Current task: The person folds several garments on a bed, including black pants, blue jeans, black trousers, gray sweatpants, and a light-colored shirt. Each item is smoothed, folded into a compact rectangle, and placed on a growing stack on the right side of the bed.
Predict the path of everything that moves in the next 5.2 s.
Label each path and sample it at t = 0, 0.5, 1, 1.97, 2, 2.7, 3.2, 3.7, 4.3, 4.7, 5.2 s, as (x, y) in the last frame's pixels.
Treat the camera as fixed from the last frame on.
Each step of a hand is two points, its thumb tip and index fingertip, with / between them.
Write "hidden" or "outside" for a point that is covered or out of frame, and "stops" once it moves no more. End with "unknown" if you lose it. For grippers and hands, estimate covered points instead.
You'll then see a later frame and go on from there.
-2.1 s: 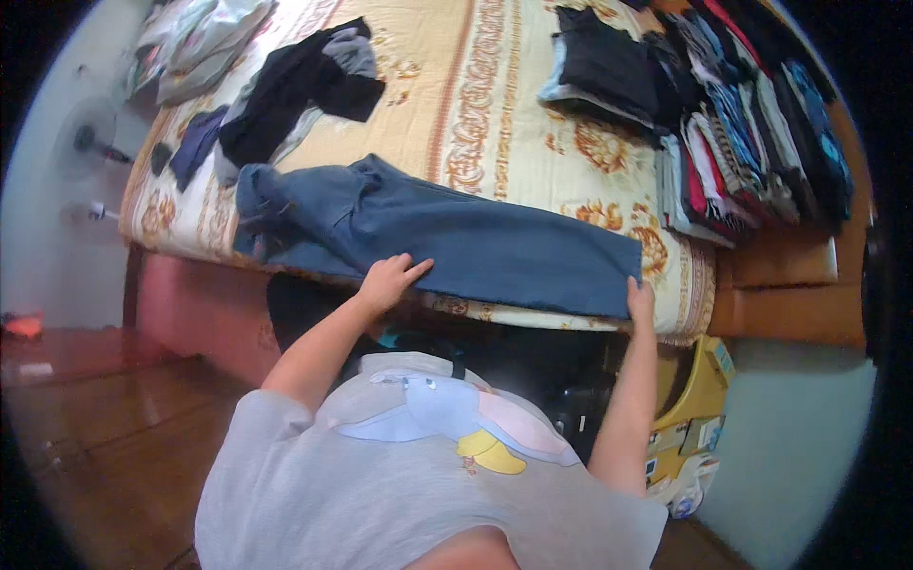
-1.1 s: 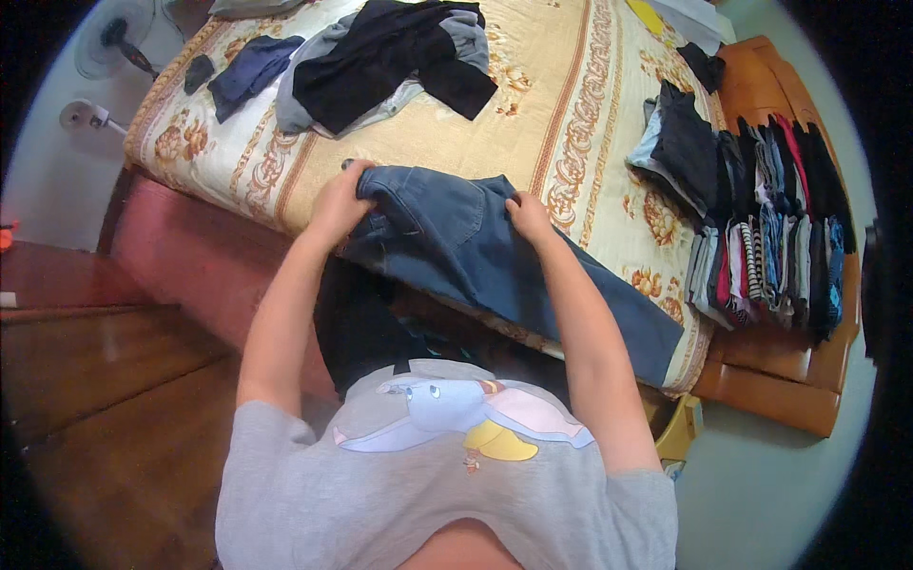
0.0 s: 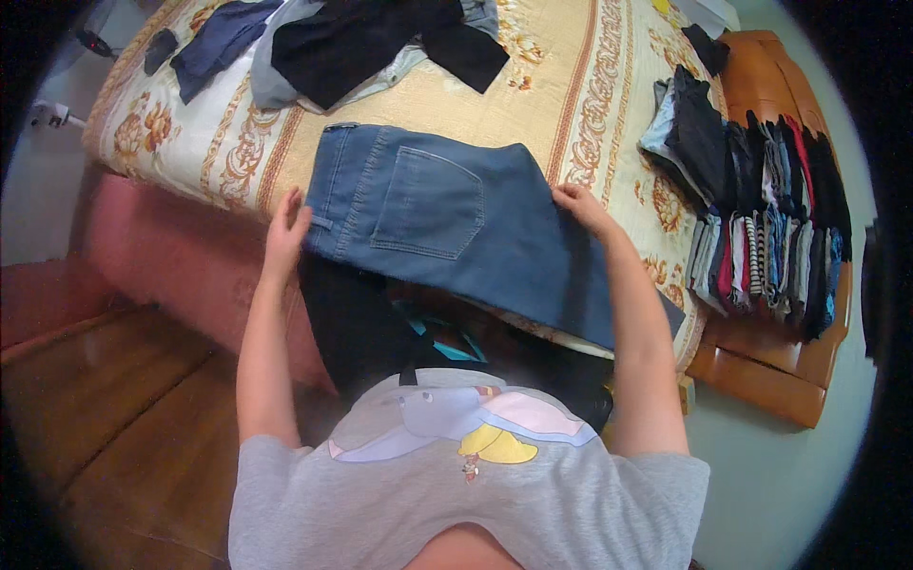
blue jeans: (485, 235) (483, 233) (483, 228) (540, 262) (540, 262) (577, 281) (495, 228) (481, 224) (457, 213) (543, 256) (569, 272)
left hand: (312, 213)/(301, 196) (339, 183)/(310, 175) (350, 142)/(317, 132) (535, 306)/(553, 275) (534, 305)/(552, 274) (600, 334)/(608, 295) (557, 230)/(564, 250) (525, 238)/(501, 239) (310, 198)/(314, 197) (509, 229)/(491, 199) (577, 340)/(604, 324)
right hand: (551, 193)/(551, 191) (536, 172)/(543, 181) (519, 161)/(534, 156) (633, 316)/(648, 309) (637, 318)/(652, 311) (676, 336)/(671, 328) (551, 266)/(560, 250) (569, 280)/(594, 262) (495, 278)/(518, 244) (536, 266)/(531, 241) (608, 289)/(612, 272)

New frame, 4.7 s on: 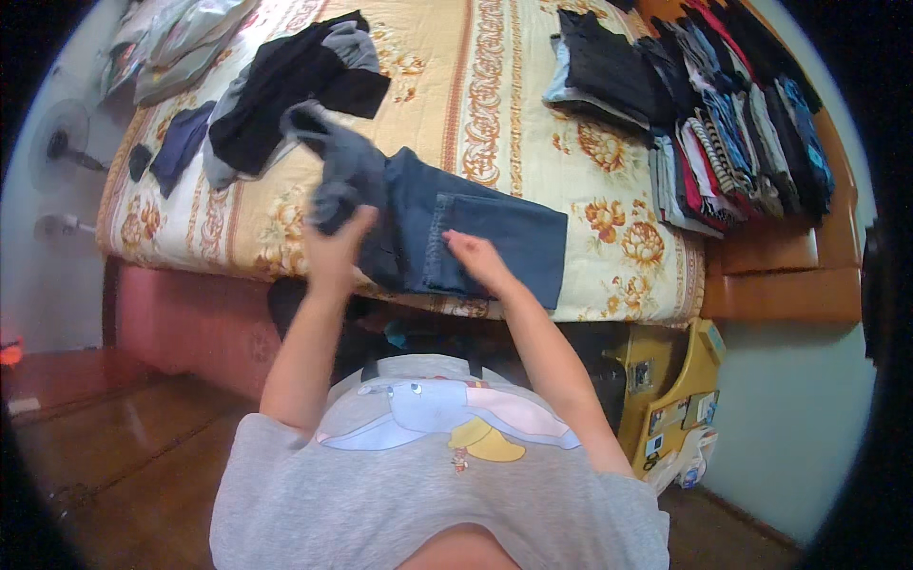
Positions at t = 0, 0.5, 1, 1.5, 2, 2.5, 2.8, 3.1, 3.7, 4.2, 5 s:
blue jeans: (428, 228) (488, 239) (481, 245) (481, 245) (481, 245) (498, 223) (483, 156) (457, 213) (512, 174) (618, 24) (604, 58)
left hand: (360, 213)/(346, 197) (524, 304)/(544, 278) (461, 267)/(462, 231) (463, 198)/(457, 170) (452, 205)/(437, 173) (438, 180)/(432, 177) (376, 132)/(394, 128) (385, 203)/(409, 207) (473, 133)/(444, 115) (451, 113)/(436, 89) (428, 178)/(422, 160)
right hand: (453, 245)/(450, 226) (550, 245)/(553, 228) (517, 255)/(540, 232) (523, 242)/(555, 228) (524, 238)/(556, 225) (556, 219)/(561, 210) (549, 209)/(563, 194) (512, 275)/(523, 263) (552, 206)/(539, 204) (639, 54)/(635, 55) (624, 94)/(623, 106)

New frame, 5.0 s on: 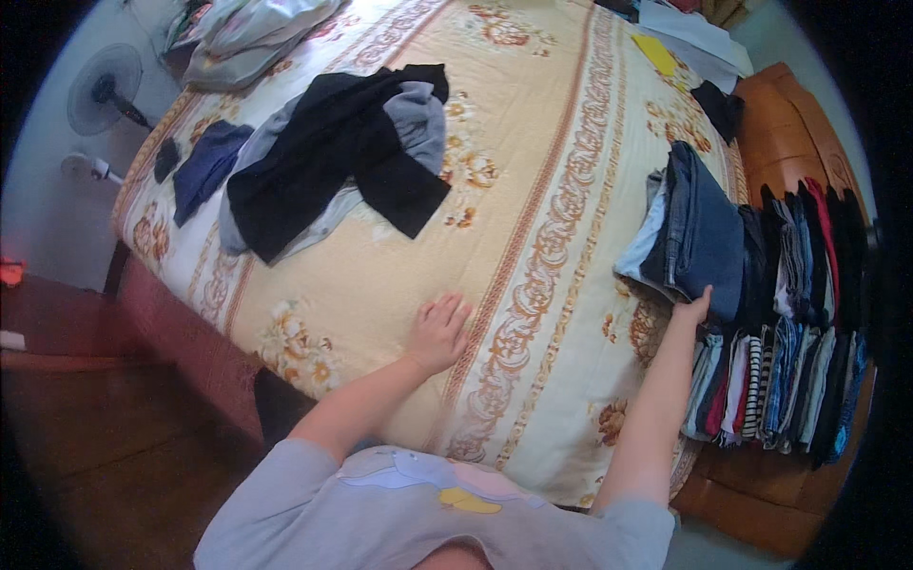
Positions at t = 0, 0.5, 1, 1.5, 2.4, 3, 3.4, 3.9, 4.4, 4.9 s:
black trousers: (335, 150) (332, 153) (334, 150) (409, 257) (481, 373) (387, 330) (395, 321) (413, 357) (426, 369) (418, 374)
left hand: (463, 331)/(463, 308) (276, 217)/(238, 215) (251, 194)/(244, 197) (430, 420)/(450, 397) (383, 440)/(404, 422) (207, 307)/(220, 296) (315, 376)/(320, 347) (375, 396)/(395, 384) (367, 407)/(394, 397) (373, 419)/(396, 410)
right hand: (706, 280)/(698, 287) (517, 390)/(528, 379) (517, 383)/(525, 372) (455, 349)/(477, 331) (590, 467)/(589, 449) (600, 365)/(582, 354) (566, 369)/(558, 369) (601, 437)/(599, 424) (620, 454)/(629, 449) (619, 452)/(635, 448)

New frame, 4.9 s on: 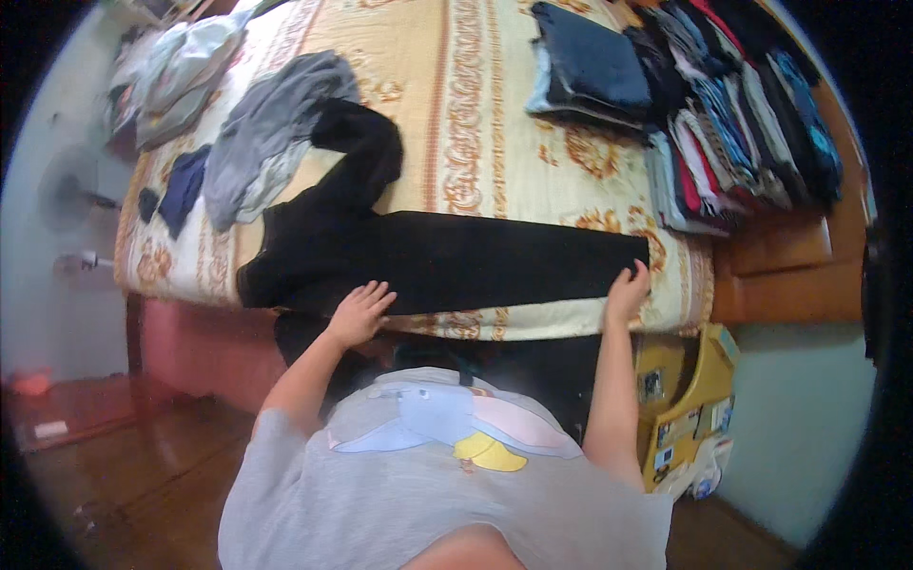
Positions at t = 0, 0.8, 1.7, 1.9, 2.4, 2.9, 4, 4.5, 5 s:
black trousers: (399, 259) (392, 266) (377, 241) (414, 266) (439, 261) (456, 262) (455, 262) (444, 273) (441, 275)
left hand: (375, 313)/(391, 295) (336, 204)/(334, 191) (274, 218)/(267, 214) (308, 245)/(300, 235) (382, 205)/(373, 204) (382, 292)/(378, 285) (388, 302)/(386, 297) (321, 269)/(308, 252) (316, 247)/(313, 232)
right hand: (622, 269)/(635, 261) (446, 177)/(454, 159) (540, 168)/(540, 162) (555, 251)/(551, 250) (575, 181)/(575, 191) (627, 247)/(619, 241) (645, 264)/(649, 266) (652, 283)/(665, 279) (392, 297)/(388, 267)

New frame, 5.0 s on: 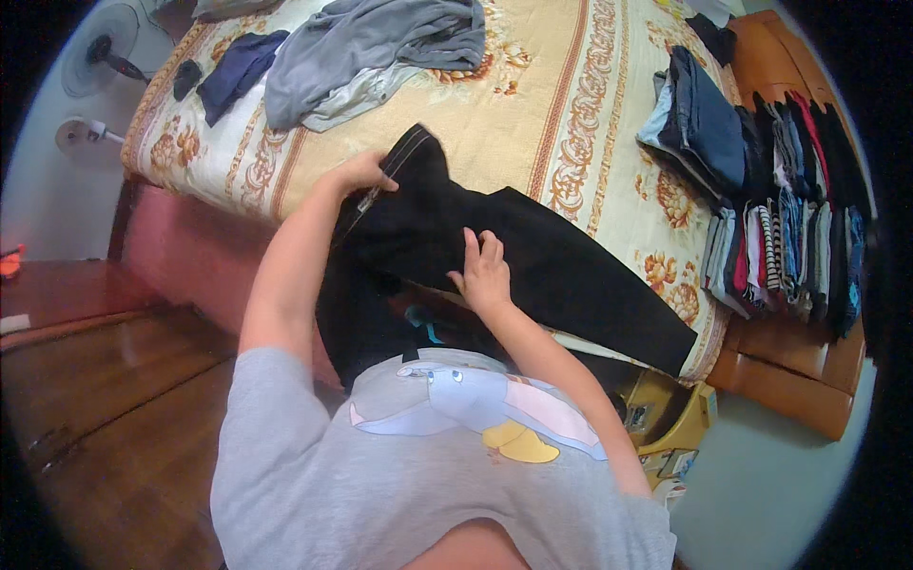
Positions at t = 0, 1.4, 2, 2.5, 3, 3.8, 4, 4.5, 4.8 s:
black trousers: (506, 256) (479, 241) (471, 244) (478, 252) (505, 259) (512, 267) (509, 267) (547, 271) (499, 242)
left hand: (391, 184)/(388, 165) (345, 196)/(332, 185) (302, 158)/(297, 167) (403, 236)/(400, 198) (520, 198)/(499, 187) (535, 276)/(549, 246) (601, 330)/(615, 294) (603, 310)/(603, 320) (557, 252)/(559, 264)
right hand: (464, 266)/(473, 235) (532, 187)/(541, 190) (514, 183)/(525, 189) (532, 243)/(551, 215) (541, 323)/(563, 299) (676, 346)/(679, 351) (680, 347)/(682, 351) (693, 326)/(696, 310) (542, 275)/(553, 263)

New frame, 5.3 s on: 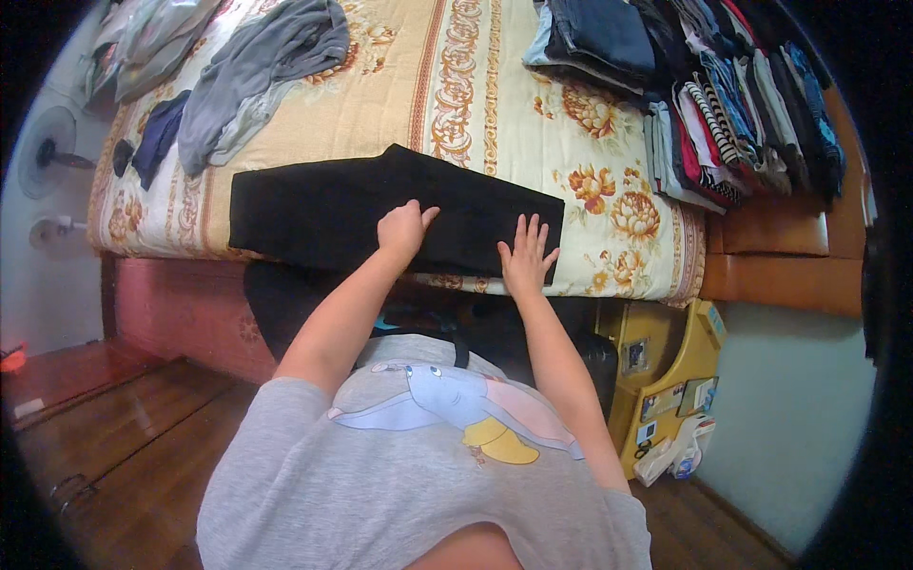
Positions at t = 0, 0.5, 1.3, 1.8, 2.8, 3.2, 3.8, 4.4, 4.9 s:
black trousers: (392, 207) (392, 217) (465, 218) (473, 224) (481, 223) (464, 201) (491, 204) outside (606, 23)
left hand: (431, 210)/(411, 219) (258, 227)/(255, 237) (504, 275)/(521, 255) (442, 230)/(443, 194) (447, 197)/(444, 175) (417, 209)/(411, 200) (456, 188)/(470, 178) outside (591, 37)/(575, 28)
right hand: (501, 245)/(523, 217) (420, 249)/(436, 209) (543, 205)/(537, 199) (529, 232)/(556, 207) (550, 194)/(567, 194) (514, 183)/(550, 175) (550, 232)/(532, 230) (665, 17)/(666, 17) (647, 62)/(655, 62)

